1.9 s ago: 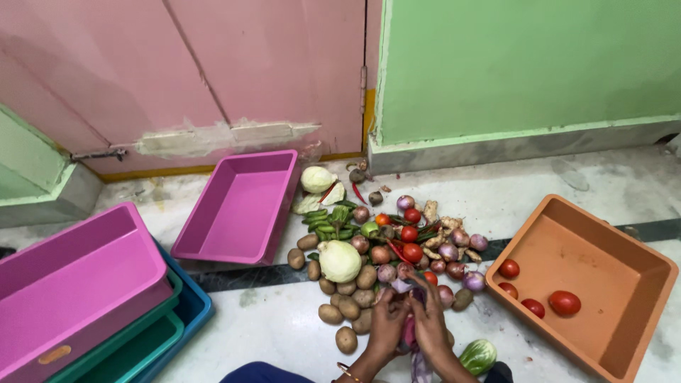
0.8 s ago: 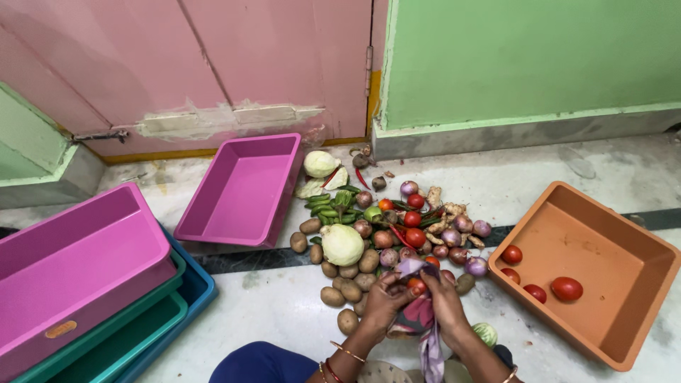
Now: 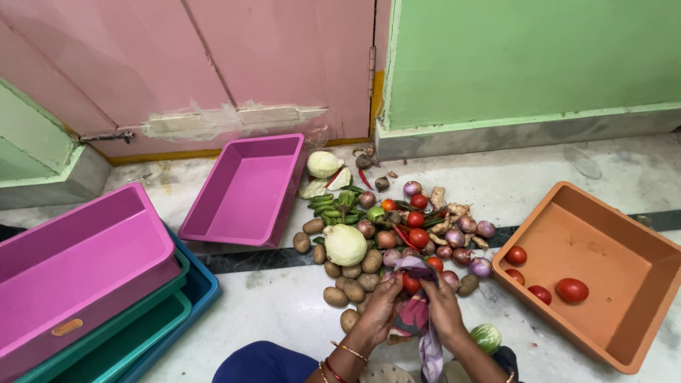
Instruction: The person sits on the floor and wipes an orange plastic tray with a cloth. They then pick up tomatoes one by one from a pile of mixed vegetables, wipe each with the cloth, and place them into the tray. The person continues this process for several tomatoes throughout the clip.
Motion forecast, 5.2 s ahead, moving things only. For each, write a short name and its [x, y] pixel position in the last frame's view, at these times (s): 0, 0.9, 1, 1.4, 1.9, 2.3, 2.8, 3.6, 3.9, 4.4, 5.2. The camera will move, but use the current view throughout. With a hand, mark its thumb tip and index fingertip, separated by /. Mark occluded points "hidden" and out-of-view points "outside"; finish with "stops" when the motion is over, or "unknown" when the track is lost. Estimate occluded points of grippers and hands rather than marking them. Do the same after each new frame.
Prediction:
purple and pink patterned cloth: [420, 316] [421, 318] [420, 320] [409, 318] [420, 328] [413, 327] [434, 334] [541, 305] [534, 310] [523, 304] [469, 299]
red-orange tomato: [411, 282] [412, 278] [409, 275] [404, 275] [419, 287] [411, 288] [421, 283] hidden hidden [554, 231] [554, 231]
left hand: [399, 274]/[413, 276] [399, 274]/[416, 273] [397, 271]/[411, 270] [404, 276]/[412, 269] [424, 302]/[418, 275] [415, 294]/[410, 280] [412, 282]/[417, 276] [419, 302]/[424, 294] [419, 304]/[422, 296] [441, 287]/[450, 260] [437, 283]/[426, 254]
right hand: [423, 279]/[415, 265] [428, 280]/[428, 251] [423, 281]/[421, 256] [410, 286]/[414, 256] [432, 278]/[429, 273] [415, 280]/[409, 266] [415, 285]/[417, 268] [537, 274]/[540, 261] [535, 273]/[535, 262] [507, 266]/[507, 253] [452, 258]/[450, 237]

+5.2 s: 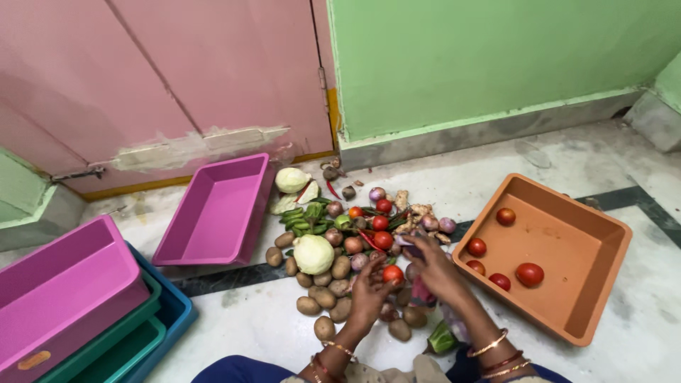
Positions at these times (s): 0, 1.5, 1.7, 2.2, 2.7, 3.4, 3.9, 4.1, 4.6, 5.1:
purple and pink patterned cloth: [426, 293] [384, 311] [375, 304] [383, 312] [394, 311] [382, 312] [387, 313] [382, 313] [400, 314] [409, 316]
small red-orange tomato: [393, 276] [371, 277] [371, 276] [372, 274] [382, 278] [371, 270] [369, 272] [368, 271] [385, 273] [380, 271]
left hand: [397, 281]/[386, 255] [384, 287]/[371, 268] [378, 282]/[369, 267] [385, 286]/[369, 269] [387, 293]/[380, 272] [372, 275]/[378, 266] [359, 267]/[377, 268] [360, 267]/[381, 275] [378, 271]/[387, 272] [375, 273]/[387, 283]
right hand: [406, 255]/[404, 236] [381, 271]/[372, 259] [371, 277]/[365, 265] [380, 269]/[374, 258] [395, 263]/[385, 258] [379, 268]/[378, 252] [372, 277]/[377, 255] [369, 278]/[372, 261] [398, 255]/[396, 260] [380, 280]/[385, 264]

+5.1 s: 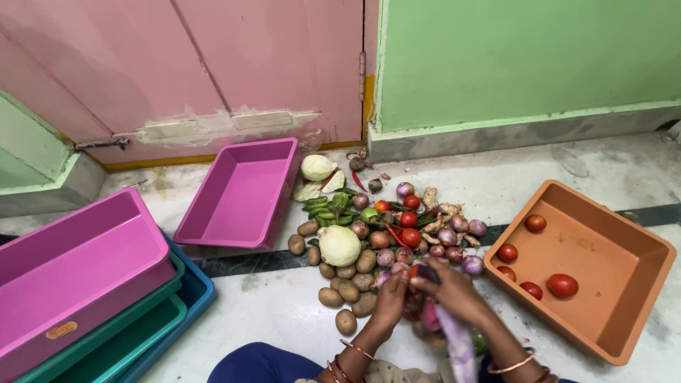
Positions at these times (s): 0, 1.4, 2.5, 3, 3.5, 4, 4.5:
purple and pink patterned cloth: [441, 321] [438, 269] [425, 312] [392, 267] [411, 310] [403, 299] [409, 307]
small red-orange tomato: [415, 272] [517, 278] stops
large round red tomato: [411, 237] [411, 237] [403, 263] [405, 267] [407, 271] [406, 269] [404, 266]
left hand: [406, 273]/[416, 284] [389, 263]/[394, 268] [397, 266]/[399, 256] [388, 266]/[397, 259] [403, 271]/[404, 263] [396, 268]/[399, 260] [396, 266]/[400, 258]
right hand: [413, 282]/[416, 265] [436, 250]/[431, 235] [411, 274]/[417, 252] [382, 282]/[385, 257] [419, 258]/[410, 255] [403, 264]/[395, 255] [416, 258]/[408, 251]

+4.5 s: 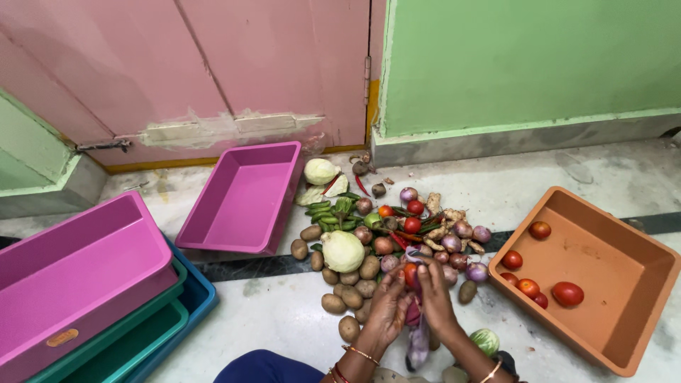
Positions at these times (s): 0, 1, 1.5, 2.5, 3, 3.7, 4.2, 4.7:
left hand: [401, 274]/[406, 265] [408, 278]/[410, 269] [394, 271]/[400, 269] [404, 277]/[412, 272] [396, 272]/[410, 272] [394, 270]/[409, 272] [395, 275]/[409, 274] [400, 277]/[416, 276]
right hand: [423, 266]/[414, 258] [420, 269]/[409, 264] [407, 274]/[409, 259] [429, 265]/[420, 262] [417, 272]/[409, 261] [405, 279]/[405, 262] [408, 281]/[409, 264] [420, 269]/[419, 265]

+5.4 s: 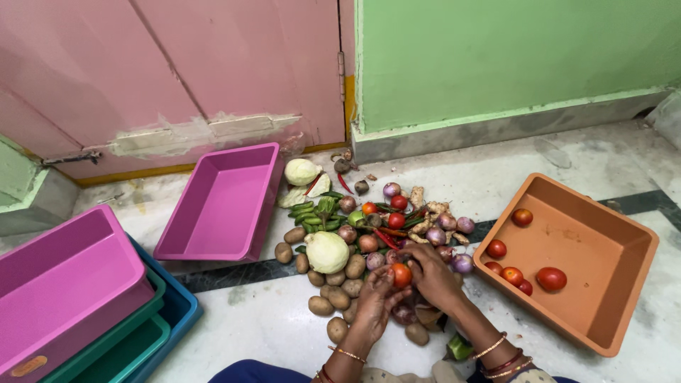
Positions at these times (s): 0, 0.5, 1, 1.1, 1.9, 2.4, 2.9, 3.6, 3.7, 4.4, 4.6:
purple and pink patterned cloth: [434, 309] [434, 309] [434, 309] [434, 309] [434, 309] [434, 309] [435, 295] [394, 288] [398, 297] [407, 308] [397, 303]
large round red tomato: [400, 274] [428, 258] [494, 253] [492, 254] [492, 261] stops
small bright red tomato: [396, 220] [396, 220] [396, 220] [396, 220] [394, 217] [398, 246] [392, 271] [391, 271] [391, 271] [390, 272] [385, 268]
left hand: [389, 271]/[391, 268] [393, 272]/[400, 260] [391, 269]/[399, 261] [389, 269]/[398, 261] [387, 264]/[391, 254] [390, 265]/[388, 249] [404, 280]/[392, 259] [400, 287]/[392, 260] [399, 287]/[395, 266] [393, 270]/[395, 262] [389, 270]/[392, 261]
right hand: [409, 264]/[402, 252] [421, 270]/[417, 247] [486, 261]/[491, 246] [488, 263]/[491, 248] [403, 236]/[393, 220] [403, 258]/[403, 239] [436, 281]/[441, 256] [398, 291]/[382, 259] [396, 288]/[384, 261] [404, 268]/[391, 252] [392, 276]/[387, 255]

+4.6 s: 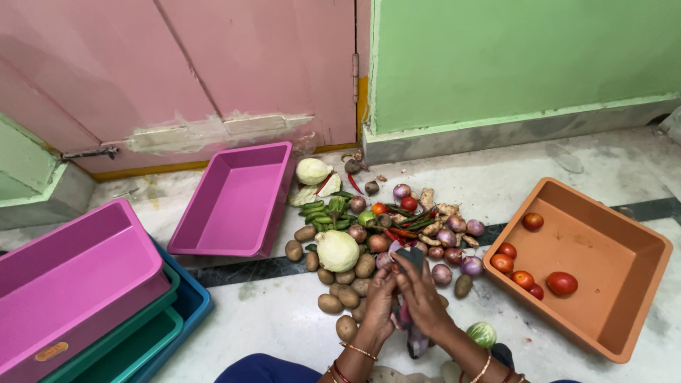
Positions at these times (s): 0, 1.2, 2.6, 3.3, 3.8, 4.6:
purple and pink patterned cloth: [408, 303] [413, 307] [405, 294] [420, 308] [424, 310] [430, 308]
small bright red tomato: [396, 269] [401, 270] hidden [411, 275] [418, 277] [410, 273]
left hand: [398, 272]/[400, 263] [402, 268]/[405, 262] [385, 268]/[398, 267] [411, 275]/[416, 271] [414, 278]/[423, 273] [405, 271]/[415, 270]
right hand: [402, 278]/[397, 257] [414, 268]/[402, 258] [398, 282]/[389, 258] [416, 263]/[408, 260] [424, 259]/[415, 266] [406, 285]/[401, 259]

